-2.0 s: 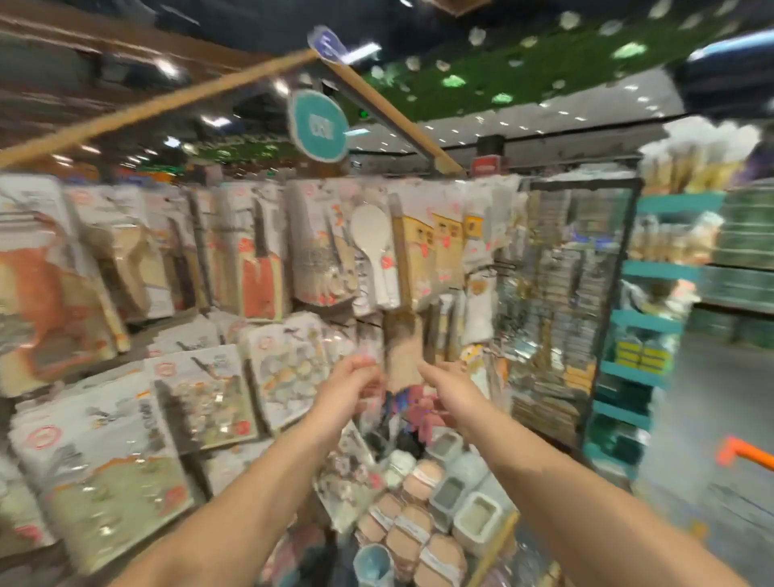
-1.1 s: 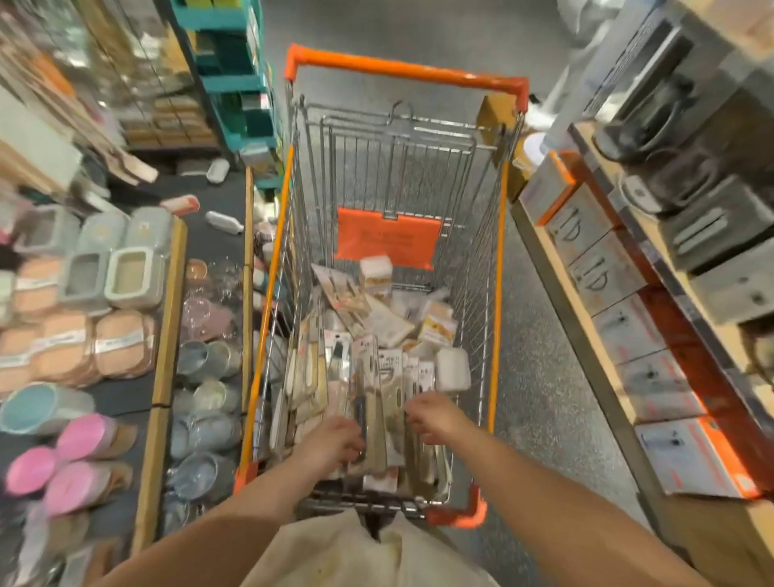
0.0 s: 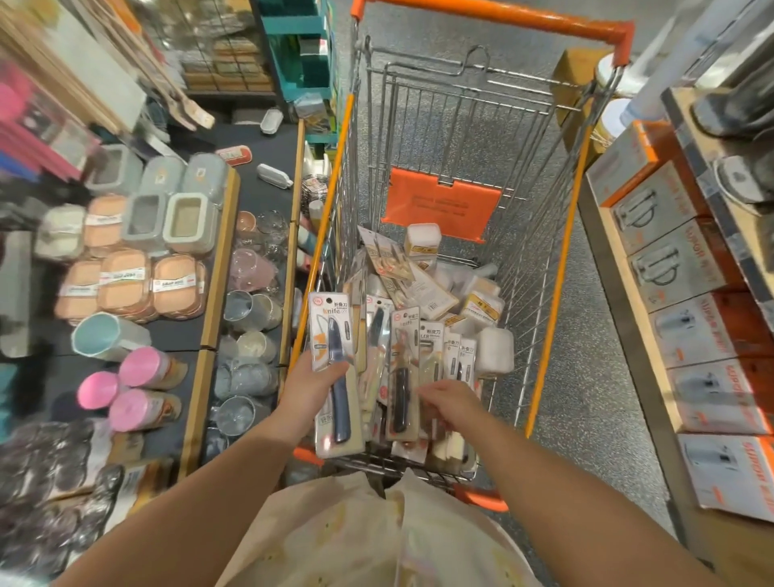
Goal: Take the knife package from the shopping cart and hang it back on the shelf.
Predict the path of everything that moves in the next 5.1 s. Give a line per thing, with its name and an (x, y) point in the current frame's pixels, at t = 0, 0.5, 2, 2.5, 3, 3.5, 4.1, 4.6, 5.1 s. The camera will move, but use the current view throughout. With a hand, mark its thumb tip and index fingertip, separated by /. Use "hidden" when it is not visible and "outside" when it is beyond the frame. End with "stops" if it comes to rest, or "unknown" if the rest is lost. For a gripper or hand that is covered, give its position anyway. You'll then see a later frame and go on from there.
blue-handled knife package: (376, 355) (391, 333) (279, 369) (331, 373) hidden hidden hidden hidden hidden
white-handled knife package with yellow trim: hidden hidden hidden (422, 352) (322, 366) (284, 361) (263, 341) (7, 278) hidden
pale pink-handled knife package: hidden hidden hidden (311, 377) (311, 377) (350, 311) (328, 349) (55, 238) hidden
left hand: (353, 358)/(344, 344) (333, 340)/(348, 343) (290, 362)/(286, 351) (347, 361)/(337, 352) (343, 365)/(334, 352) (297, 361)/(296, 349) (275, 340)/(271, 327) (61, 270)/(25, 252) unknown
right hand: (417, 389)/(418, 399) (401, 363)/(397, 366) (393, 383)/(398, 386) (444, 393)/(441, 395) (363, 402)/(363, 408) (363, 350)/(379, 359) (360, 352)/(362, 345) (203, 265)/(202, 262) unknown

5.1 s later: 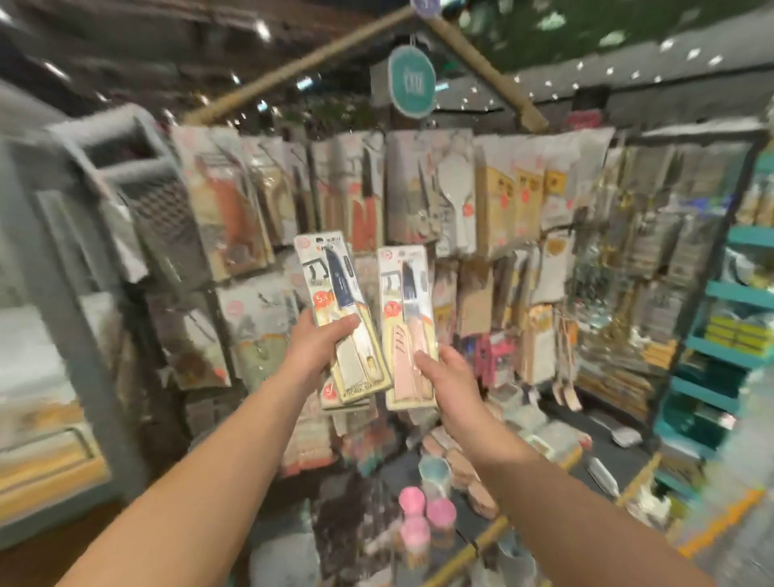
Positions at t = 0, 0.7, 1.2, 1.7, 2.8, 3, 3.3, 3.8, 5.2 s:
blue-handled knife package: hidden hidden hidden hidden (354, 223) (350, 224) (351, 227) (336, 229) (383, 192)
white-handled knife package with yellow trim: (343, 316) (356, 161) (324, 166) (356, 161) (427, 156) (435, 163) (424, 162) (409, 166) hidden
pale pink-handled knife package: (408, 327) (400, 182) (396, 183) (372, 195) (372, 193) (372, 193) hidden hidden hidden
left hand: (357, 322)/(344, 312) (342, 215)/(333, 213) (306, 215)/(300, 214) (336, 212)/(331, 209) (349, 216)/(346, 216) (345, 218)/(342, 220) (349, 220)/(341, 221) (333, 222)/(327, 224) (319, 214)/(313, 217)
right hand: (409, 352)/(412, 346) (412, 190)/(420, 176) (413, 193)/(419, 179) (387, 188)/(388, 189) (409, 217)/(417, 216) (422, 218)/(432, 214) (418, 213)/(426, 208) (401, 212)/(408, 215) (400, 214)/(394, 224)

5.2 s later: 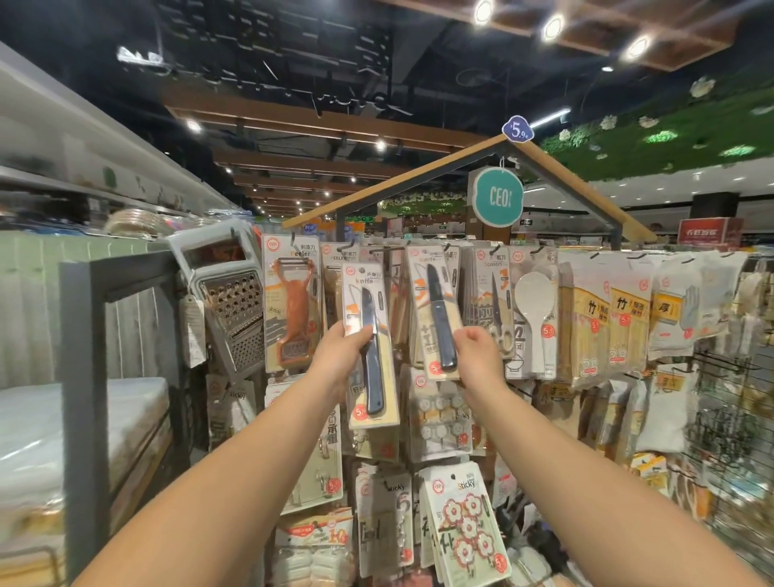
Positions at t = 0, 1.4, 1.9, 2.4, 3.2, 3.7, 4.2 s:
blue-handled knife package: (371, 345) (358, 351) (357, 352) (356, 353) (369, 338) (420, 309) (423, 301)
blue-handled knife package: (439, 312) (427, 298) (438, 300) (437, 298) (388, 296) stops
left hand: (372, 323)/(368, 323) (359, 331)/(360, 331) (360, 328)/(352, 329) (357, 331)/(358, 332) (364, 319)/(369, 319) (389, 324)/(390, 329) (380, 326)/(380, 331)
right hand: (460, 332)/(453, 342) (453, 316)/(443, 320) (464, 319)/(455, 328) (464, 311)/(451, 317) (374, 380)/(370, 378) (418, 337)/(432, 302) (441, 324)/(442, 298)

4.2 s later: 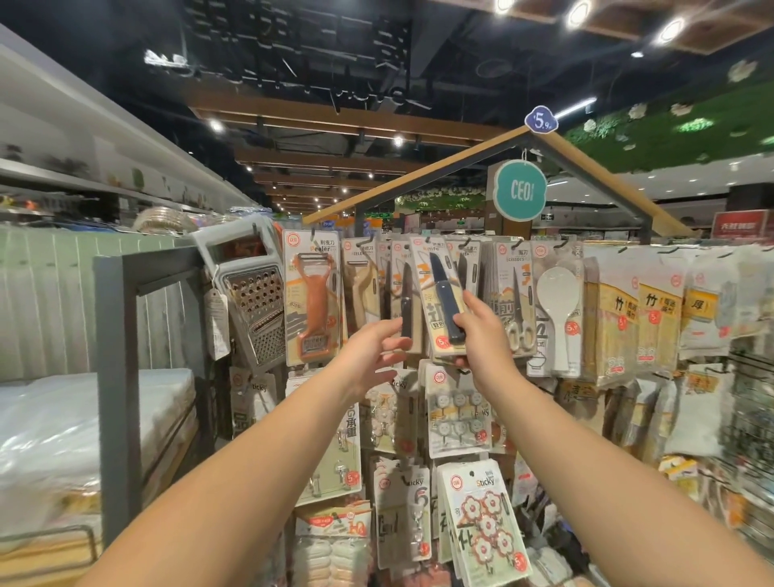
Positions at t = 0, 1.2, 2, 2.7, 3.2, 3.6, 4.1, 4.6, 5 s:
left hand: (400, 321)/(400, 326) outside outside outside outside outside outside outside outside
right hand: (461, 319)/(463, 294) outside unknown

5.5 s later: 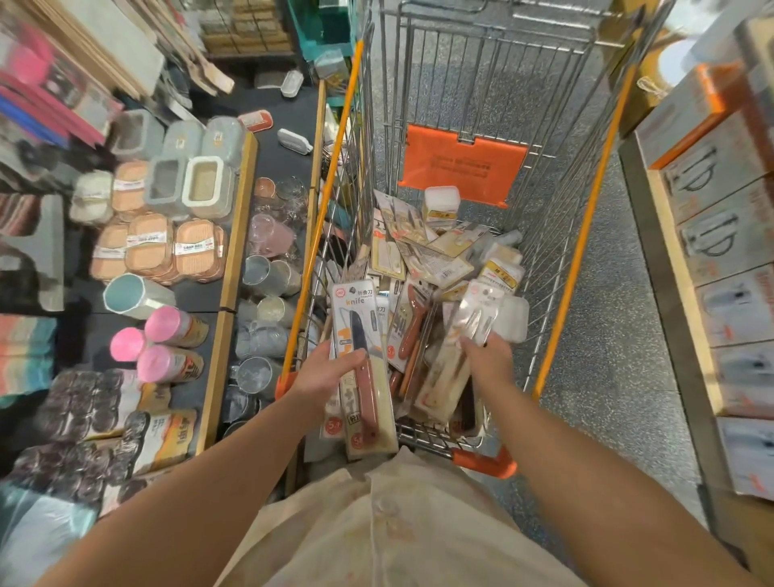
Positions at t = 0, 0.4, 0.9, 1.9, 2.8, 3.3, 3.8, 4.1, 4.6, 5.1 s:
white peeler package: (333, 405) (357, 392) (347, 385) (329, 372) hidden hidden hidden hidden hidden hidden
reddish-brown-handled knife package: (364, 369) (373, 353) (363, 369) (331, 342) hidden hidden hidden hidden hidden hidden
beige-handled knife package: (460, 351) (418, 361) (390, 360) (358, 343) hidden hidden hidden hidden hidden hidden
black-handled knife package: (458, 355) (458, 355) (458, 355) (440, 330) hidden hidden hidden hidden hidden hidden
left hand: (364, 353)/(363, 343) (384, 335)/(382, 322) (403, 346)/(391, 330) (366, 329)/(352, 315) unknown
right hand: (462, 336)/(467, 337) (413, 336)/(410, 340) (423, 313)/(401, 341) (432, 311)/(436, 306) unknown

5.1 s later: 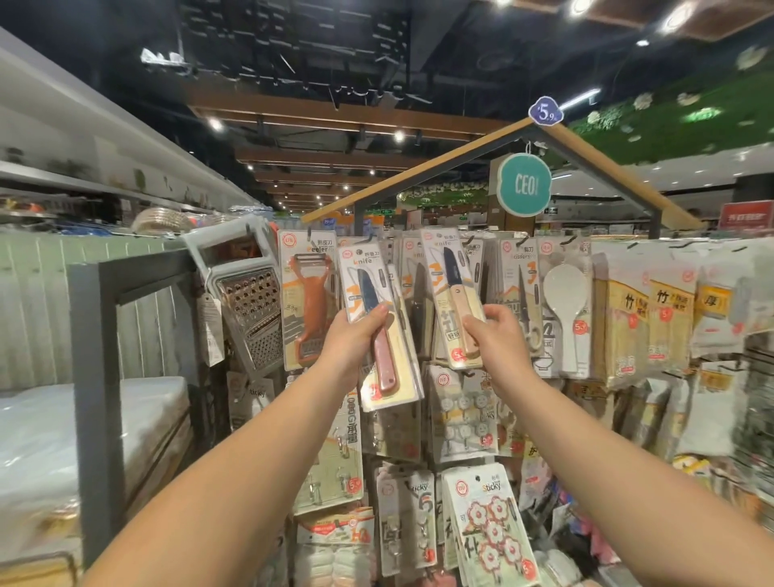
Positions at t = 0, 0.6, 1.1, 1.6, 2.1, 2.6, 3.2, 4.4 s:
white peeler package: hidden hidden hidden hidden hidden (389, 315) (378, 356) (383, 381)
reddish-brown-handled knife package: (379, 326) (374, 341) (372, 341) (367, 342) (366, 337) (375, 339) (442, 305) (415, 293)
beige-handled knife package: (457, 298) (451, 303) (454, 300) (449, 299) (413, 294) (413, 294) (413, 294) hidden
left hand: (385, 307)/(382, 306) (386, 322)/(380, 316) (382, 325)/(373, 319) (381, 325)/(370, 319) (384, 329)/(372, 318) (397, 337)/(383, 324) (384, 339)/(371, 329) (384, 367)/(381, 360)
right hand: (465, 316)/(475, 306) (467, 320)/(470, 311) (468, 320)/(472, 309) (459, 311)/(464, 304) (399, 349)/(401, 353) (408, 343)/(408, 357) (466, 313)/(457, 321) (379, 409)/(384, 399)

